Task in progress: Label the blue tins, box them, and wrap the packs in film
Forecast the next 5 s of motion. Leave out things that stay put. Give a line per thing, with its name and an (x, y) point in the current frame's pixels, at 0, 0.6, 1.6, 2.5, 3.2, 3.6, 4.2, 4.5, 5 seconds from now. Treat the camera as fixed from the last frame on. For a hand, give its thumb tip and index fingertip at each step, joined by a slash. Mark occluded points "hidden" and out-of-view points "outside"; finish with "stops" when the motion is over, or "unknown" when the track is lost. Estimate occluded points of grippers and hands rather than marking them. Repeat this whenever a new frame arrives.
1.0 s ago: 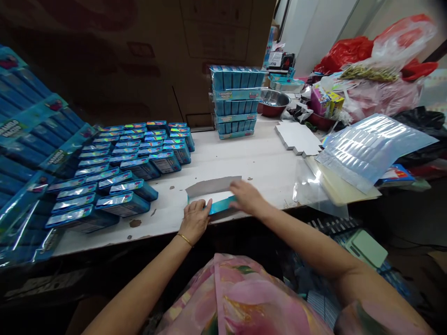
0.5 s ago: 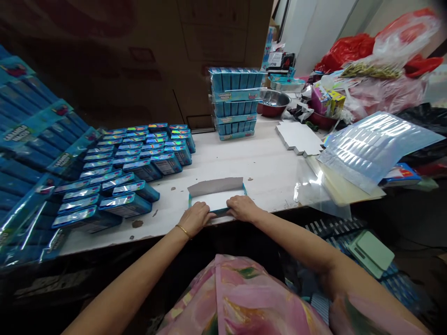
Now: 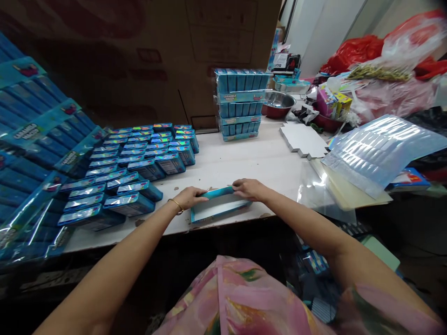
bunch of three blue tins: (133, 195) (133, 195) (122, 197) (142, 201) (142, 217) (154, 208) (223, 180) stops
left hand: (209, 200)/(210, 196) (207, 199)/(208, 198) (124, 220)/(97, 215) unknown
right hand: (235, 191)/(231, 189) (232, 187)/(228, 186) (134, 211)/(125, 176) (152, 211)/(138, 187) (136, 190)/(139, 193) (160, 188)/(155, 182) (229, 166)/(226, 162) (207, 183)/(207, 167) (85, 192)/(102, 184)

